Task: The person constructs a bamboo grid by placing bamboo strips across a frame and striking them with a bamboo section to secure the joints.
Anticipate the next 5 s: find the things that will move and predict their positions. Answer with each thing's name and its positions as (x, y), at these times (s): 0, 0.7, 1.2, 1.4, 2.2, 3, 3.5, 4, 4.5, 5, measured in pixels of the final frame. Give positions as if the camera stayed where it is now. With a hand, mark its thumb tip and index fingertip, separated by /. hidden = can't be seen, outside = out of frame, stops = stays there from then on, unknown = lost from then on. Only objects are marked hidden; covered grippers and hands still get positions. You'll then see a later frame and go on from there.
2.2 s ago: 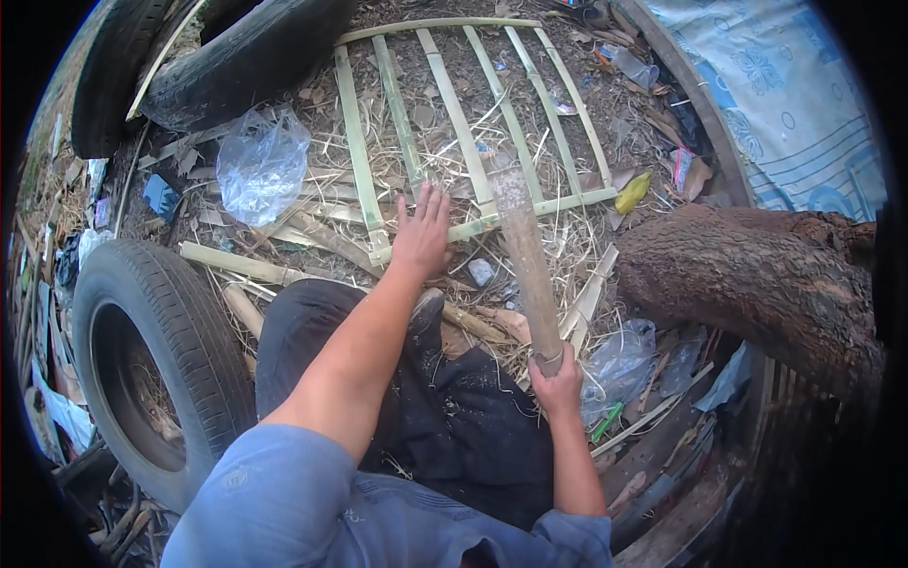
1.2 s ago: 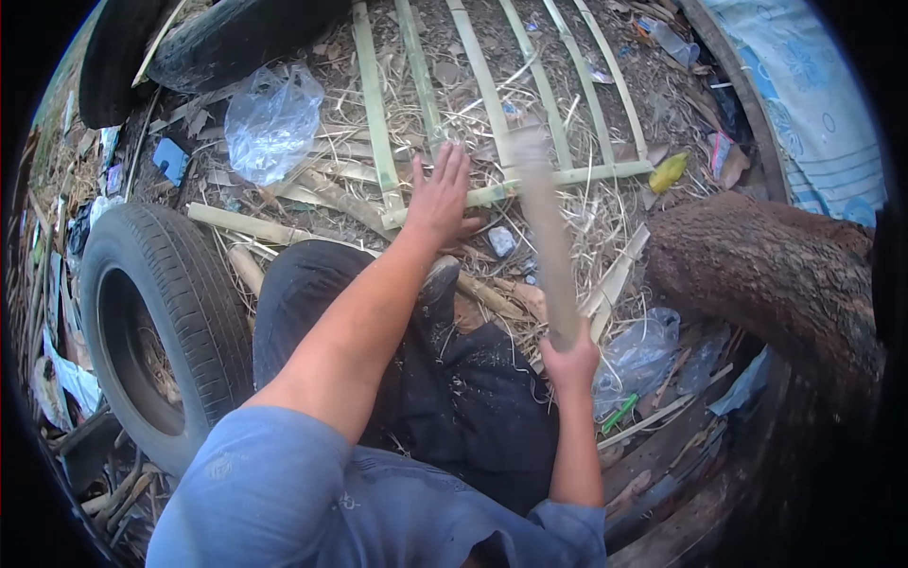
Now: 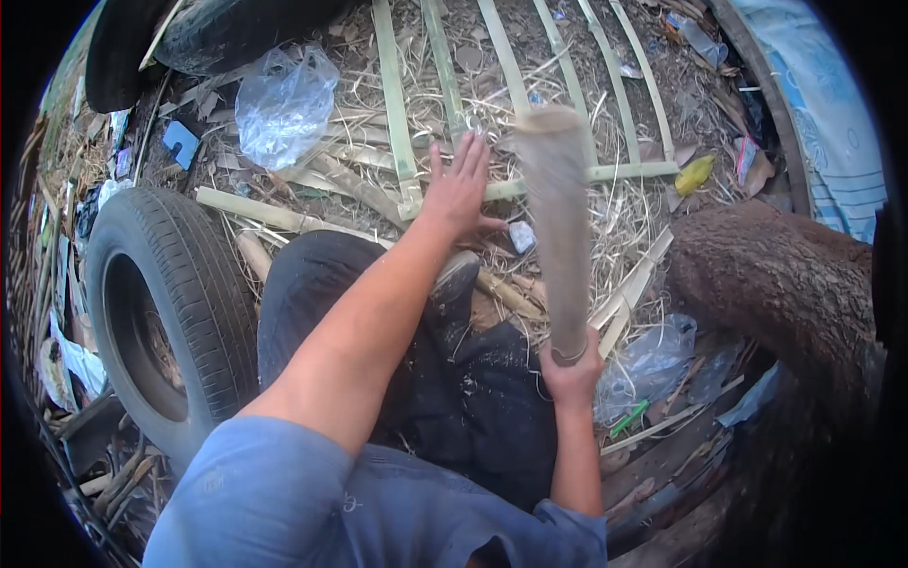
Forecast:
wooden-handled hammer: (562, 227) (561, 232) (542, 235) (572, 233) (583, 210) (627, 333) (620, 297) (616, 308) (611, 321) (619, 327)
bamboo slat grid: (518, 88) (518, 88) (518, 88) (518, 88) (518, 88) (518, 88) (518, 88) (518, 88) (518, 88) (503, 71)
right hand: (551, 335)/(574, 316) (559, 338)/(578, 322) (556, 350)/(579, 330) (564, 346)/(589, 326) (564, 337)/(588, 323) (593, 412)/(618, 399) (603, 389)/(614, 369) (600, 387)/(620, 375) (569, 403)/(580, 396) (590, 378)/(615, 369)

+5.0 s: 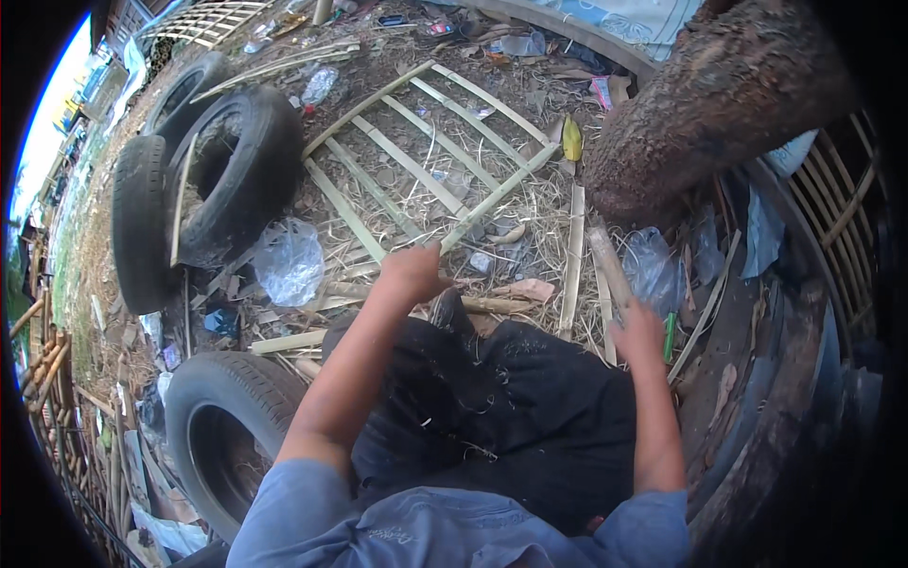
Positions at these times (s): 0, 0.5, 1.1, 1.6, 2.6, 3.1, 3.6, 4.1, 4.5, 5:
wooden-handled hammer: (611, 273) (632, 298) (632, 298) (632, 298) (632, 298) (632, 298) (632, 298) (645, 304) (659, 296) (641, 281)
bamboo slat grid: (423, 163) (435, 182) (431, 169) stops
small pale grey stone: (481, 261) (486, 259) (483, 234) (518, 240) (572, 93) stops
left hand: (454, 289)/(440, 251) (458, 260)/(453, 238) (447, 240)/(443, 222) (448, 238)/(443, 220) (453, 261)/(451, 241) (460, 259)/(452, 223) (469, 284)/(442, 226) (465, 273)/(454, 228) (465, 269)/(451, 234) (475, 277)/(446, 242)
right hand: (615, 323)/(630, 304) (489, 276)/(498, 256) (478, 237)/(492, 214) (503, 233)/(518, 216) (476, 238)/(488, 224) (480, 240)/(488, 228) (480, 241)/(488, 225) (655, 343)/(670, 325) (663, 376)/(669, 364) (660, 348)/(671, 322)

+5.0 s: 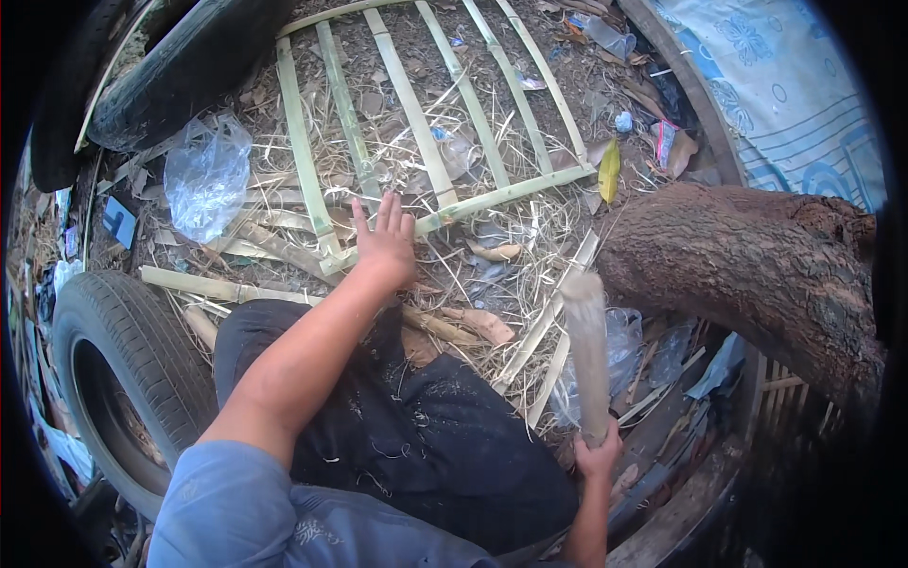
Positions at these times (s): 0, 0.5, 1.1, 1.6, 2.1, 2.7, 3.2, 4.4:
wooden-handled hammer: (589, 355) (488, 257) (492, 253) (494, 248) (493, 254) (553, 267) (503, 265) (553, 256)
left hand: (418, 277)/(401, 217) (405, 257)/(403, 217) (409, 245)/(408, 215) (411, 249)/(411, 216) (415, 259)/(415, 227) (413, 254)/(414, 221) (413, 258)/(413, 223) (400, 263)/(400, 217)
right hand: (578, 431)/(599, 413) (523, 349)/(544, 324) (520, 349)/(538, 327) (520, 346)/(534, 326) (516, 351)/(534, 332) (521, 359)/(538, 341) (519, 363)/(535, 345) (540, 373)/(558, 361)

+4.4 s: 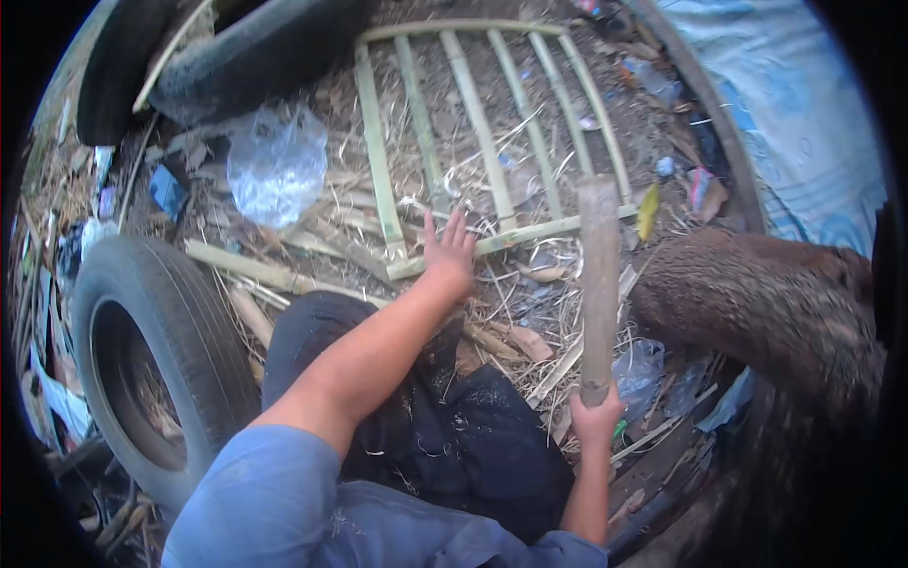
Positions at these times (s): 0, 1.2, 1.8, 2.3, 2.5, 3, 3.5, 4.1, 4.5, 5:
wooden-handled hammer: (599, 287) (600, 363) (607, 409) stops
bamboo slat grid: (482, 136) (482, 136) (482, 136) (506, 136) (496, 126) (511, 127) (531, 93) (607, 119) (654, 96) (653, 108)
flat green bamboo strip: hidden hidden hidden hidden hidden (360, 206) (404, 188) (430, 196) (523, 128) (549, 164)
left hand: (458, 277)/(462, 233) (594, 532)/(619, 502) (305, 439)/(285, 347) (336, 437)/(312, 343) (331, 440)/(309, 347) (335, 430)/(314, 335) unknown
right hand: (576, 391)/(593, 382) (584, 437)/(612, 422) (576, 408)/(609, 390) (470, 229)/(481, 229) (471, 241)/(473, 238) (487, 224)/(492, 216) (562, 193)/(561, 184) (603, 216)/(599, 193) (569, 176)/(582, 119) (612, 175)/(610, 134)

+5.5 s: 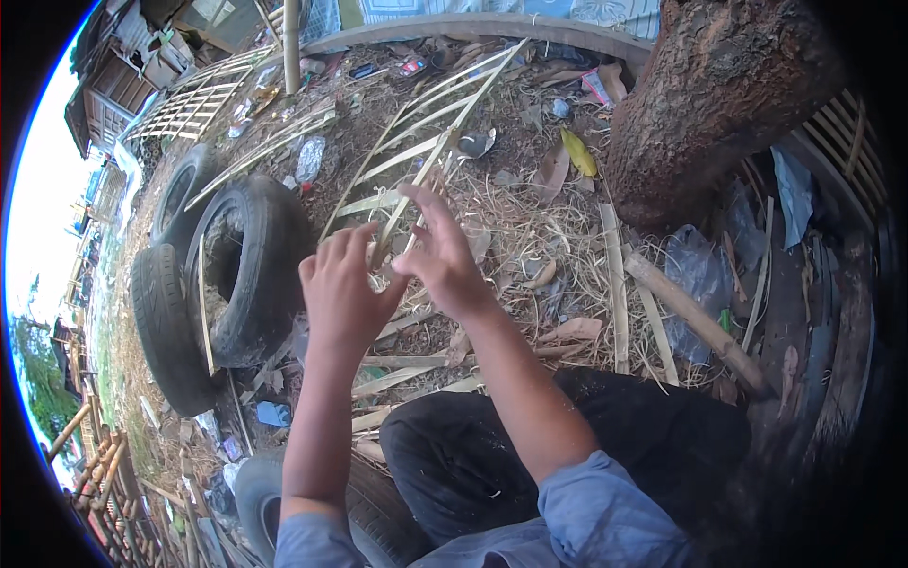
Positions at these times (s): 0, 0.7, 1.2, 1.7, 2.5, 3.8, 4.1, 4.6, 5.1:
bamboo slat grid: (411, 146) (393, 125) (370, 129) (392, 271) (427, 312) (461, 337) (460, 328) (437, 300) (465, 261)
flat green bamboo strip: (423, 227) (425, 254) (510, 314) (517, 318) stops
left hand: (393, 270)/(374, 229) (320, 229)/(315, 211) (297, 233)/(288, 223) (399, 392)/(400, 375) (475, 419)/(472, 403) (538, 449)/(536, 433) (533, 466)/(519, 406) (356, 328)/(367, 342) (346, 339)/(359, 342)
right hand: (401, 258)/(402, 187) (426, 218)/(435, 213) (597, 283)/(596, 286) (584, 365)/(587, 329) (605, 387)/(611, 364) (585, 346)/(572, 347) (584, 348)/(572, 346) (599, 304)/(582, 303) (660, 246)/(634, 241)

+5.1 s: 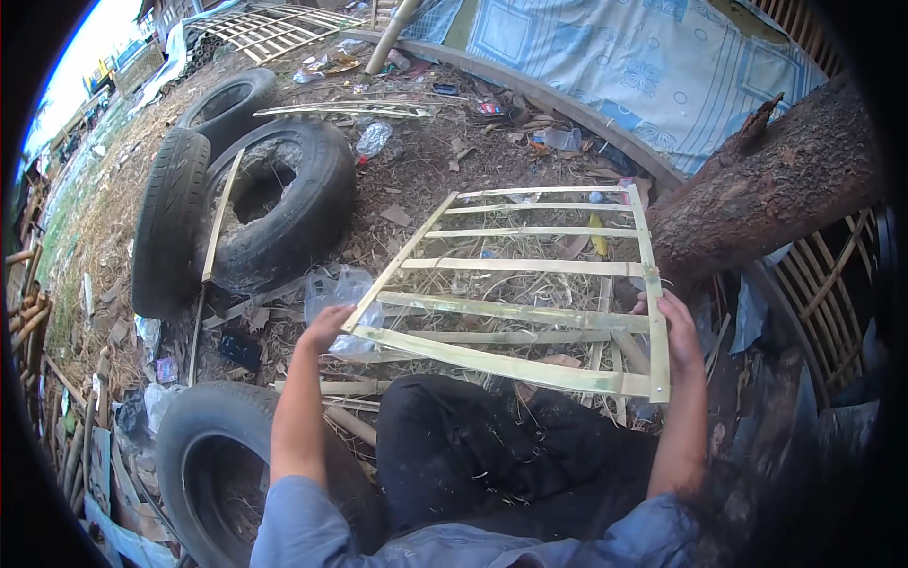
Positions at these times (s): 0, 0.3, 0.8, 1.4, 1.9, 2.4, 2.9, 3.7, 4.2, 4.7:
bamboo slat grid: (525, 270) (490, 241) (479, 254) (491, 251) (487, 226) (483, 241) (483, 241) (483, 236) (480, 240) (484, 226)
left hand: (352, 305)/(360, 313) (318, 303)/(327, 311) (352, 314)/(353, 324) (368, 317)/(363, 326) (364, 303)/(358, 306) (441, 375)/(427, 342) (461, 379)/(448, 368) (422, 304)/(399, 293) (395, 300)/(375, 292) (397, 284)/(373, 279)
right hand: (659, 300)/(641, 294) (630, 269)/(615, 266) (583, 280)/(581, 284) (585, 265)/(585, 265) (583, 243)/(586, 238) (608, 398)/(617, 362) (618, 420)/(626, 396) (613, 427)/(622, 406) (611, 424)/(620, 408) (550, 339)/(544, 341)

